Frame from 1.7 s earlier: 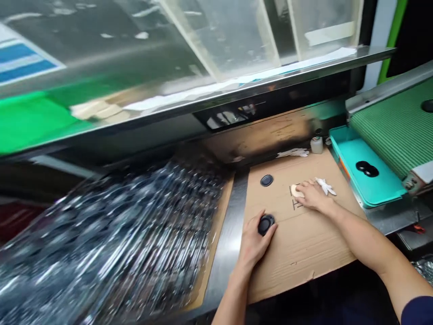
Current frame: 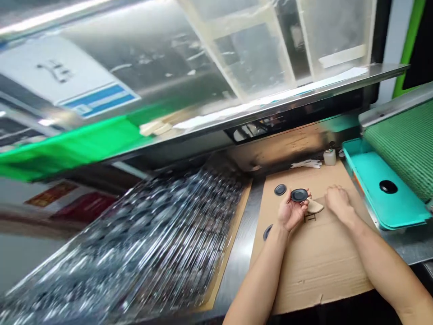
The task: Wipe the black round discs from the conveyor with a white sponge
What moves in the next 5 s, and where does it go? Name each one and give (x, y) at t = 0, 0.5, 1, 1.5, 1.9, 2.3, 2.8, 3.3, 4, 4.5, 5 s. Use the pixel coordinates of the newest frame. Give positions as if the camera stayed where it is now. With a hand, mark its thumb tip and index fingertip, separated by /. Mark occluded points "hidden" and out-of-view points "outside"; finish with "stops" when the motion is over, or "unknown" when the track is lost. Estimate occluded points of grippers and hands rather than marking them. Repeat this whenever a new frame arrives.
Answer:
black round disc: (299, 195) (295, 199) (296, 197) (299, 201) (305, 206) (304, 206) (304, 207) (297, 198) (298, 201) (302, 206) (300, 200)
small white cloth: hidden (309, 192) (308, 189) (304, 193) (298, 199) (300, 197) (301, 197) (310, 190) (305, 193) (300, 200) (303, 197)
left hand: (294, 187)/(309, 189) (286, 191)/(296, 188) (287, 192)/(299, 190) (290, 195)/(307, 195) (296, 194)/(308, 202) (299, 195)/(309, 204) (299, 194)/(309, 205) (297, 196)/(293, 188) (293, 193)/(298, 191) (293, 192)/(308, 202) (291, 195)/(299, 192)
right hand: (329, 193)/(328, 194) (308, 192)/(309, 191) (309, 188)/(312, 189) (305, 193)/(308, 194) (305, 199)/(305, 199) (307, 200)/(307, 201) (307, 200)/(307, 202) (309, 189)/(310, 189) (306, 193)/(308, 193) (303, 199)/(304, 201) (303, 194)/(304, 193)

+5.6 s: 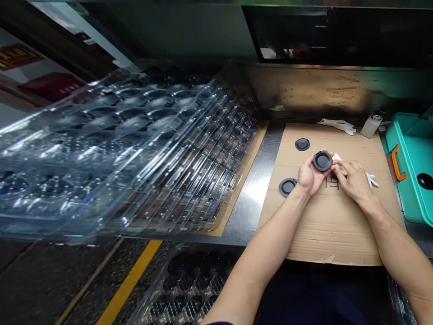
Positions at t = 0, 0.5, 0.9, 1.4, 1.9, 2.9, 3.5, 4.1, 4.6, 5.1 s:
black round disc: (322, 161) (321, 166) (329, 166) (323, 162) (313, 155) (291, 188) (288, 188) (284, 193) stops
black round disc: hidden hidden hidden hidden hidden hidden hidden outside outside (357, 158)
white half-round sponge: (336, 160) (327, 164) (353, 153) (340, 161) (345, 162) (341, 184) stops
small white cloth: (371, 180) (371, 180) (371, 180) (371, 180) (367, 178) (361, 175) (363, 175) (362, 164) stops
left hand: (315, 154)/(327, 150) (318, 157)/(329, 154) (322, 157)/(334, 160) (314, 154)/(326, 153) (306, 150)/(318, 142) (291, 178)/(290, 182) (287, 196)/(295, 181) (318, 190)/(318, 173) outside (372, 156)/(373, 153)
right hand: (336, 171)/(336, 164) (330, 171)/(327, 163) (348, 163)/(347, 156) (336, 172)/(334, 166) (341, 168)/(342, 162) (357, 165)/(362, 170) (359, 178)/(361, 177) (350, 167)/(348, 163) unknown

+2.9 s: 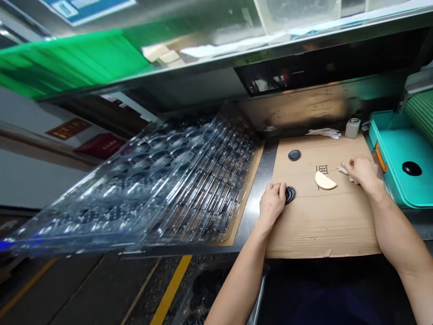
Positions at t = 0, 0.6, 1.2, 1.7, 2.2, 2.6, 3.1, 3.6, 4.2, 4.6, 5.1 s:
black round disc: (288, 194) (285, 195) (281, 200) stops
black round disc: hidden hidden outside outside (341, 156) (318, 163) (323, 164) (325, 168) (336, 176) (326, 167) (329, 167)
small white cloth: (347, 172) (348, 171) (345, 161) (344, 161) (343, 160) (343, 160) (343, 160) (337, 157) (342, 150) (360, 112) (356, 112)
left hand: (285, 185)/(286, 189) (284, 202)/(290, 187) (309, 191)/(308, 176) outside (350, 152)/(351, 149) (309, 158)/(320, 152) (309, 157)/(328, 156) (312, 158)/(330, 162) (327, 160)/(341, 170) (311, 155)/(328, 160) (314, 155)/(329, 160)
right hand: (344, 163)/(350, 167) (348, 174)/(351, 174) (338, 166)/(337, 163) unknown

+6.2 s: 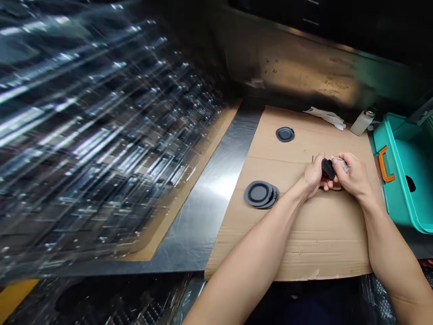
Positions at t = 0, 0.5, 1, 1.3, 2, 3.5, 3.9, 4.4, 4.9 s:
black round disc: (327, 169) (328, 172) (326, 173) (325, 174) (317, 167) (318, 160) (316, 162) (343, 172) (345, 173)
white half-round sponge: (336, 186) (336, 186) (336, 186) (336, 186) (336, 186) (321, 171) (324, 169) hidden hidden
small white cloth: (340, 163) (339, 168) (342, 171) (343, 172) (361, 167) (373, 190) stops
left hand: (323, 153)/(336, 171) (327, 154)/(336, 173) (328, 155)/(337, 172) (327, 157)/(334, 174) (314, 157)/(331, 167) (313, 152)/(326, 152) (311, 153)/(323, 156) (356, 182)/(342, 146) (354, 175)/(344, 151)
right hand: (335, 162)/(332, 163) (333, 164)/(330, 165) (332, 164)/(329, 166) (331, 166)/(327, 166) (344, 158)/(339, 158) (318, 173)/(314, 162) (324, 175)/(315, 167) (322, 173)/(321, 165) (322, 170)/(322, 162)

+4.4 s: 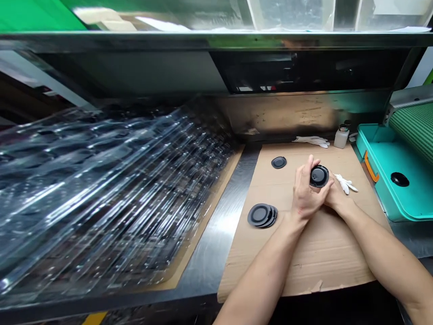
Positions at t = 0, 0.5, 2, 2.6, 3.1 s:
black round disc: (319, 176) (320, 176) (273, 179) (282, 186) (282, 186)
small white cloth: (346, 184) (346, 184) (346, 184) (262, 152) (282, 146)
left hand: (333, 182)/(313, 156) (328, 176)/(315, 159) (277, 174)/(278, 171) (282, 167)/(278, 156) (282, 167)/(277, 157)
right hand: (314, 184)/(313, 177) (314, 181)/(314, 175) (316, 177)/(317, 176) (278, 158)/(279, 159) (290, 149)/(302, 152)

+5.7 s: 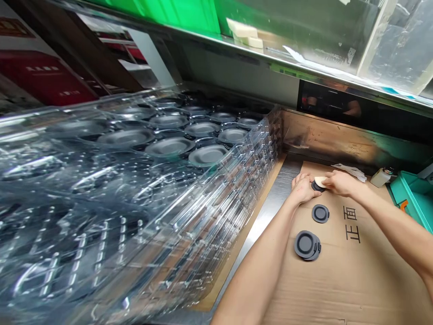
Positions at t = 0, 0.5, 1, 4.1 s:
white half-round sponge: (321, 182) (330, 199) (326, 206) hidden
left hand: (321, 195)/(315, 183) (320, 194)/(314, 183) (317, 193)/(311, 177) outside
right hand: (328, 185)/(326, 186) (343, 179)/(336, 179) (331, 216)/(328, 201) unknown

